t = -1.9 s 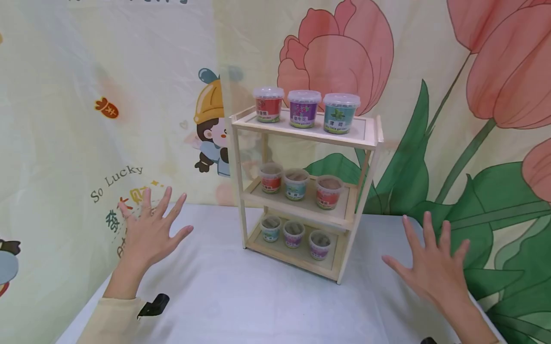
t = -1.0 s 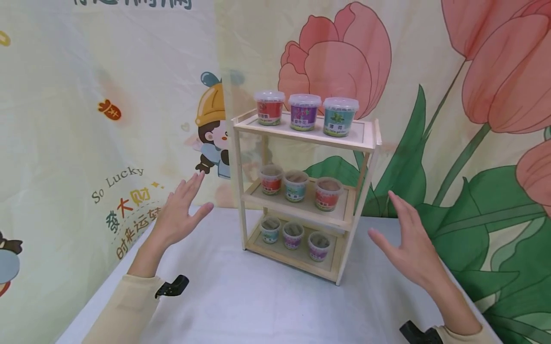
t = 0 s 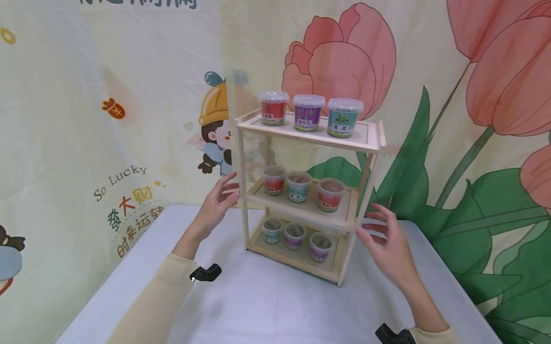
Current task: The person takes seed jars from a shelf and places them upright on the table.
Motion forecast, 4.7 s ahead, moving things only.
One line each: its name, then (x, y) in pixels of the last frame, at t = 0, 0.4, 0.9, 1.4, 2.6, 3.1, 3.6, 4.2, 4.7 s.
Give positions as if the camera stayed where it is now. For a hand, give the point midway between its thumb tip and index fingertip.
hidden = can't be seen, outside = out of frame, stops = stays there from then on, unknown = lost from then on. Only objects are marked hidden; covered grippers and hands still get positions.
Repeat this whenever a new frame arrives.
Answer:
left hand: (235, 184) (241, 191) (242, 192) (243, 192) (241, 194) (241, 194) (241, 196) stops
right hand: (363, 218) (358, 223) (354, 227) (353, 227) (352, 213) (351, 208) (351, 207) (365, 195) (379, 124)

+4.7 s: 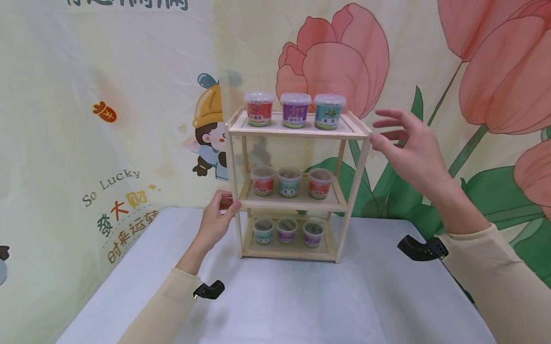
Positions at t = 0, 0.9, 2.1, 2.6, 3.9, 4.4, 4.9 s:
red-label seed jar: (259, 109) (259, 109) (253, 110) (250, 105) (289, 187) (274, 231) (264, 249)
right hand: (370, 123) (264, 102) (248, 105) (247, 101) (286, 190) (271, 234) (260, 253)

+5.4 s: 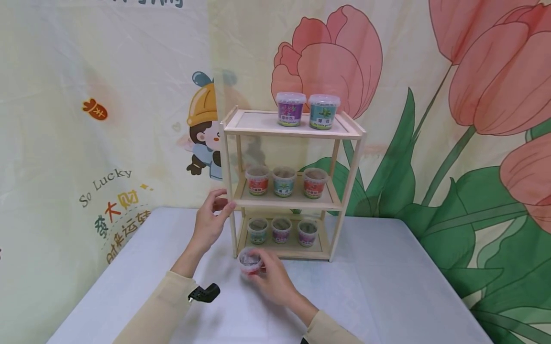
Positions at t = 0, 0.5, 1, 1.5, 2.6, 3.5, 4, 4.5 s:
right hand: (246, 265) (243, 271) (248, 271) (269, 222) (291, 107) (286, 103) stops

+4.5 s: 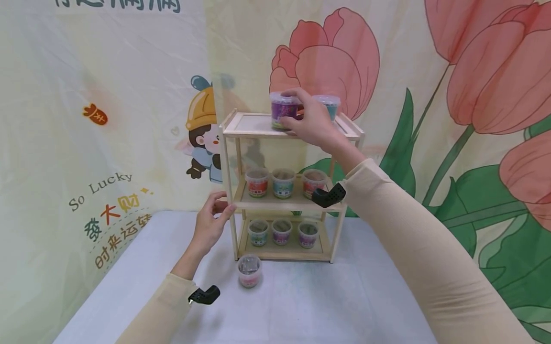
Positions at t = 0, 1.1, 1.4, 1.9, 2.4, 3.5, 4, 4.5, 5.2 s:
purple-label seed jar: (285, 111) (311, 142) (314, 179) (305, 215) (286, 249) (276, 269) stops
right hand: (280, 106) (309, 143) (310, 181) (300, 219) (282, 254) (273, 273) (284, 265) (322, 186) (331, 102)

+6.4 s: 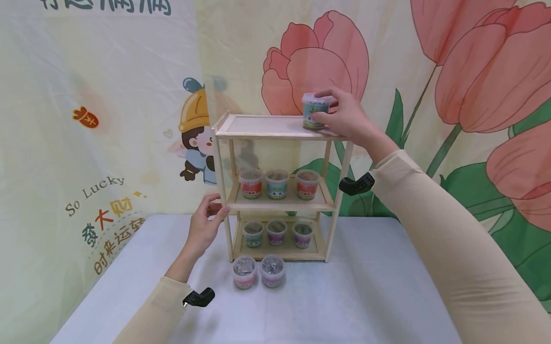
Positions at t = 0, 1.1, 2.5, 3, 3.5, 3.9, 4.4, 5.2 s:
teal-label seed jar: (316, 112) (326, 140) (312, 249) (305, 263) (299, 269) stops
right hand: (312, 104) (325, 138) (310, 254) (303, 267) (297, 272) (297, 274) (293, 241) (252, 190)

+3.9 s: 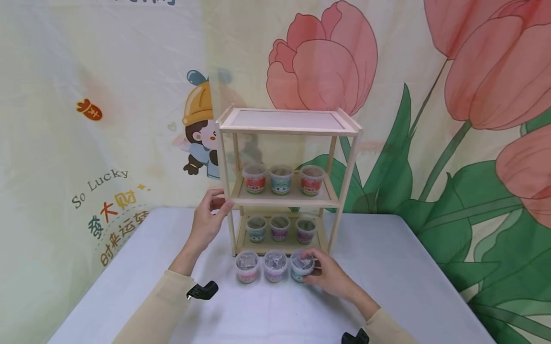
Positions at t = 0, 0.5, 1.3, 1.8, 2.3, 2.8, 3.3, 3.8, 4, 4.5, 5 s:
red-label seed jar: (255, 179) (255, 179) (255, 179) (254, 179) (251, 181) (250, 182) (252, 186) (294, 195) (311, 202) (333, 226) (337, 247)
right hand: (300, 270) (297, 238) (256, 186) (249, 181) (246, 180) (245, 182) (246, 185) (289, 197) (306, 204) (330, 229) (333, 250)

